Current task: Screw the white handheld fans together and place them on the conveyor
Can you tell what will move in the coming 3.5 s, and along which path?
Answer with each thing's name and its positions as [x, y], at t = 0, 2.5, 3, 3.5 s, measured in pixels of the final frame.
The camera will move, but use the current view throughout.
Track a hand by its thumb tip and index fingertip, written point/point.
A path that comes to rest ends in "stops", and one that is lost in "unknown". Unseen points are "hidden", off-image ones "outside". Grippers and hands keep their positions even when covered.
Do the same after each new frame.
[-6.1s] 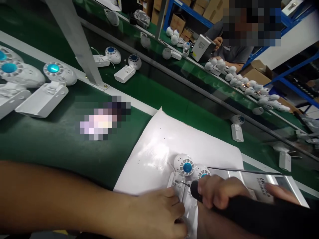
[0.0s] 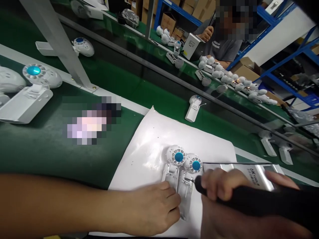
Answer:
black electric screwdriver: [254, 200] hidden hidden [276, 231]
white handheld fan: [172, 174] [72, 13] stops
white handheld fan: [193, 108] [168, 113] [180, 163] [180, 171]
left hand: [174, 216]/[171, 213] [170, 137]/[167, 138] [178, 231]/[188, 200] [175, 230]/[171, 209]

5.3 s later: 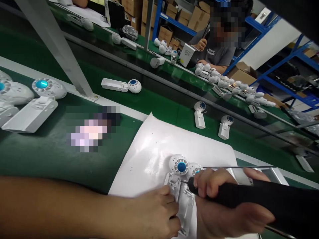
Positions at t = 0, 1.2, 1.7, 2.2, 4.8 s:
black electric screwdriver: [252, 198] [296, 227] outside outside [215, 198]
white handheld fan: [174, 182] [156, 157] [146, 93] [130, 89] [130, 89]
white handheld fan: [200, 114] [200, 114] [200, 114] [197, 102] [153, 177]
left hand: [180, 233]/[170, 224] [155, 186]/[168, 171] [149, 102]/[152, 96] [184, 121]/[186, 117] [152, 232]/[151, 227]
right hand: [283, 221]/[252, 174] outside/[297, 202] unknown

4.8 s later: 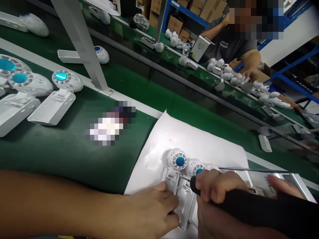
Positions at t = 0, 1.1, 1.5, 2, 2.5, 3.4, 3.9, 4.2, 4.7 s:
black electric screwdriver: [254, 206] [243, 179] outside outside [302, 209] [266, 177] outside [284, 202] [276, 190]
white handheld fan: [172, 176] [174, 174] [191, 174] [199, 111] [165, 87] stops
white handheld fan: [188, 194] [188, 194] [188, 194] [188, 194] [190, 175] [185, 175] [186, 178] [186, 179] [184, 178]
left hand: [169, 226]/[168, 222] [173, 226]/[170, 220] [177, 211]/[180, 213] [174, 120]/[184, 120] [182, 219]/[177, 211] [175, 226]/[178, 219] [177, 224]/[175, 220] [175, 225]/[176, 217] [177, 227]/[176, 216]
right hand: outside/[260, 181] [233, 191]/[218, 161] unknown

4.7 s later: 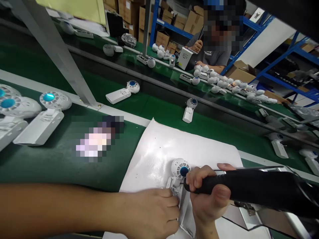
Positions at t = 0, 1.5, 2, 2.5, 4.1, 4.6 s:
black electric screwdriver: [247, 187] hidden outside [230, 199] [245, 197] [250, 183]
white handheld fan: [175, 185] [131, 96] [116, 91] stops
white handheld fan: [189, 110] [189, 110] [200, 141] [177, 187] [177, 187] [181, 186]
left hand: [170, 238]/[168, 228] [157, 110]/[158, 103] [180, 170]/[177, 171] outside/[175, 233] stops

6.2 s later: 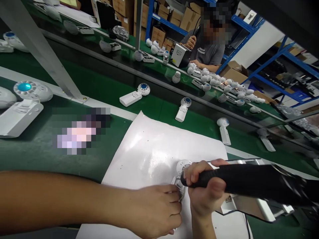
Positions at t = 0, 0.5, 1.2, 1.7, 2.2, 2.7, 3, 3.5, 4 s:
black electric screwdriver: [239, 179] [273, 206] [269, 198] [246, 191] [271, 219] outside outside [254, 213] [226, 169]
white handheld fan: [178, 184] [181, 185] [180, 185] [181, 184] [171, 110] [160, 101] stops
white handheld fan: [224, 130] [224, 130] [224, 130] [224, 130] [224, 130] [199, 116] [196, 117] [176, 176] [174, 173]
left hand: [176, 235]/[174, 220] [176, 233]/[174, 220] [176, 233]/[175, 220] [174, 218]/[169, 213] [159, 123]/[159, 121] [188, 129]/[191, 123] [195, 131]/[194, 128] [176, 225]/[170, 214] [175, 223]/[171, 215]
right hand: [222, 180]/[216, 165] [240, 203]/[236, 174] [278, 203]/[253, 175] [231, 190]/[225, 172] unknown

